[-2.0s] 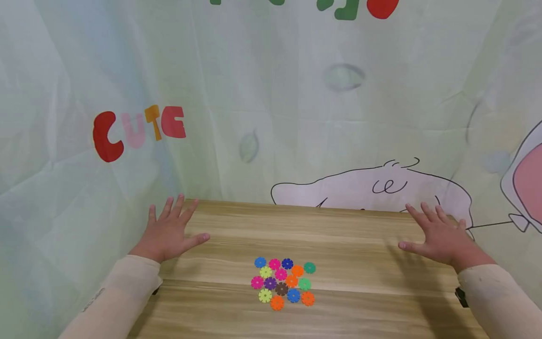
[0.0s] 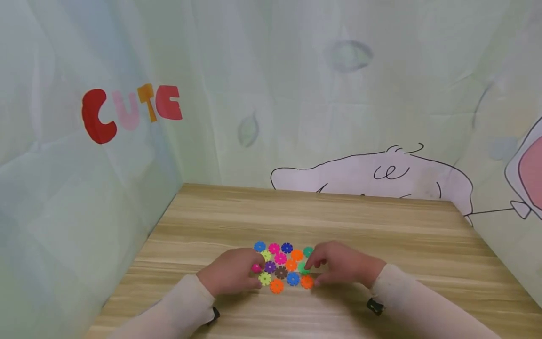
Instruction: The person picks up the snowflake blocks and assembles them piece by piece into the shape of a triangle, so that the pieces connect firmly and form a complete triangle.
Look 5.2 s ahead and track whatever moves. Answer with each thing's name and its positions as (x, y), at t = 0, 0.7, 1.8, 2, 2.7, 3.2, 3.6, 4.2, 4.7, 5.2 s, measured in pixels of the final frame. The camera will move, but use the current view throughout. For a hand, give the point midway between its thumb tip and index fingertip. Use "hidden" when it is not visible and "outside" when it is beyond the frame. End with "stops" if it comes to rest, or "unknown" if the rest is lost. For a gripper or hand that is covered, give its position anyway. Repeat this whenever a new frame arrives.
yellow snowflake block: (265, 279) (265, 279) (268, 276) (269, 275) (270, 245) (274, 243) (276, 246) (279, 251) (278, 250) (274, 245)
orange snowflake block: (307, 282) (307, 282) (310, 280) (306, 277) (295, 248) (294, 243) (293, 246) (291, 252) (290, 250) (284, 245)
left hand: (252, 277) (253, 279) (251, 275) (252, 272) (260, 244) (265, 242) (268, 245) (271, 251) (271, 250) (267, 245)
right hand: (299, 276) (298, 281) (299, 280) (292, 276) (283, 248) (282, 243) (281, 246) (279, 251) (277, 250) (290, 243)

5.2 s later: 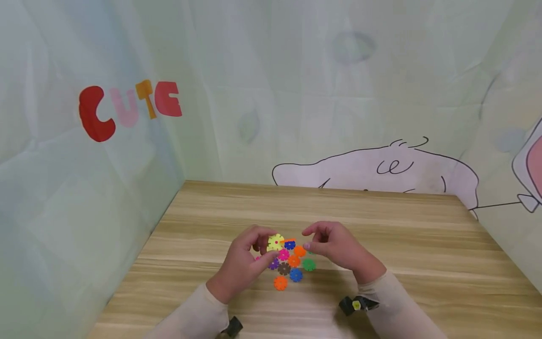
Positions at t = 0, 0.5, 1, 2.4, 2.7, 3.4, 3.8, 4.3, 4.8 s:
light green snowflake block: (309, 265) (308, 264) (310, 267) (301, 241) (301, 240) (301, 239) (300, 241) stops
right hand: (292, 240) (298, 264) (300, 266) (289, 239) (288, 238) (288, 237) (287, 238) stops

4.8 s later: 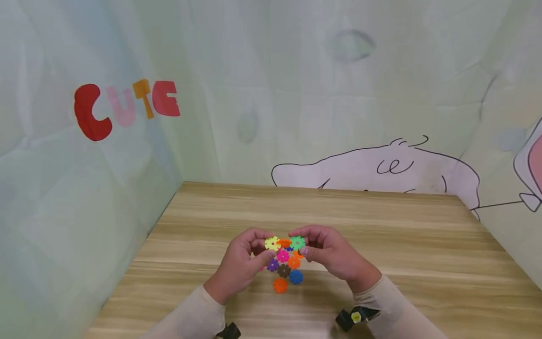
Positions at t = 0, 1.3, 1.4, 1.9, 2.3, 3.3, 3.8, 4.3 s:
right hand: (284, 241) (283, 240) (283, 239) (284, 235) (282, 238) (286, 232) (301, 238) (301, 252)

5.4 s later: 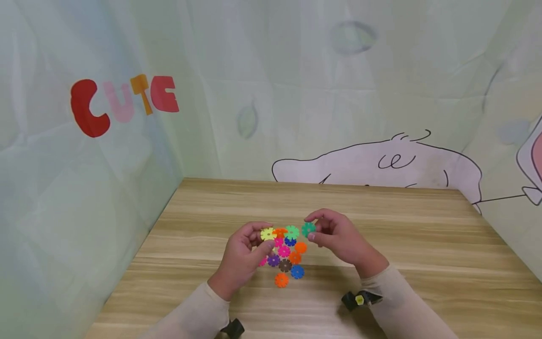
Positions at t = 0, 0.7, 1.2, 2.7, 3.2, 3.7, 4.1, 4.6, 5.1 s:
dark green snowflake block: (309, 229) (306, 231) (305, 235) (301, 229) (302, 231) (302, 230) (297, 225) stops
blue snowflake block: (297, 272) (297, 272) (297, 272) (297, 272) (301, 274) (307, 274) (308, 234) (311, 223) (312, 224)
right hand: (296, 229) (293, 230) (293, 234) (288, 264) (290, 274) (296, 274) (294, 234) (298, 223) (299, 223)

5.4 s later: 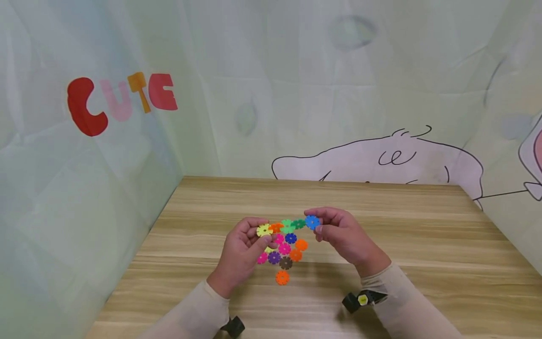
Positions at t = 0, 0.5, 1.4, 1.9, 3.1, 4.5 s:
yellow snowflake block: (264, 230) (266, 231) (267, 234) (261, 225) (248, 220) (257, 217)
orange snowflake block: (276, 228) (278, 229) (279, 232) (272, 226) (258, 225) (261, 228)
light green snowflake block: (288, 226) (289, 227) (290, 231) (283, 226) (269, 230) (265, 239)
dark green snowflake block: (299, 224) (299, 225) (300, 230) (294, 227) (279, 236) (268, 250)
blue snowflake block: (312, 222) (311, 223) (311, 228) (305, 228) (289, 240) (271, 260)
orange snowflake block: (282, 278) (282, 278) (282, 278) (282, 278) (282, 278) (300, 279)
left hand: (260, 228) (262, 229) (264, 232) (257, 221) (246, 216) (248, 216)
right hand: (298, 221) (297, 220) (297, 226) (292, 226) (280, 259) (293, 277)

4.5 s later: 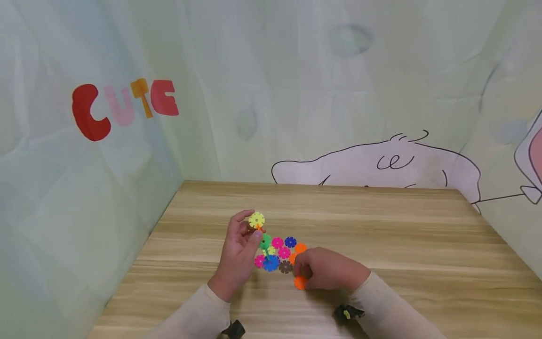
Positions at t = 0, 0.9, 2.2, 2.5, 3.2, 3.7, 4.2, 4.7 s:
yellow snowflake block: (257, 220) (272, 228) (280, 234) (281, 236) (274, 227) stops
orange snowflake block: (261, 231) (273, 238) (280, 244) (279, 245) (275, 238) stops
light green snowflake block: (265, 242) (274, 249) (278, 256) (279, 257) (275, 251) stops
dark green snowflake block: (268, 252) (273, 261) (274, 264) (273, 265) (272, 260) stops
blue snowflake block: (271, 263) (272, 270) stops
orange snowflake block: (300, 282) (296, 236) (293, 237) (293, 238) (286, 230) stops
orange snowflake block: (301, 248) (301, 248) (301, 248) (301, 248) (301, 248) (307, 250) (313, 260) (318, 255)
left hand: (248, 219) (264, 228) (272, 235) (273, 235) (267, 228) stops
right hand: (293, 281) (283, 234) (282, 236) (281, 238) (291, 238) (296, 255) (303, 261) (301, 258)

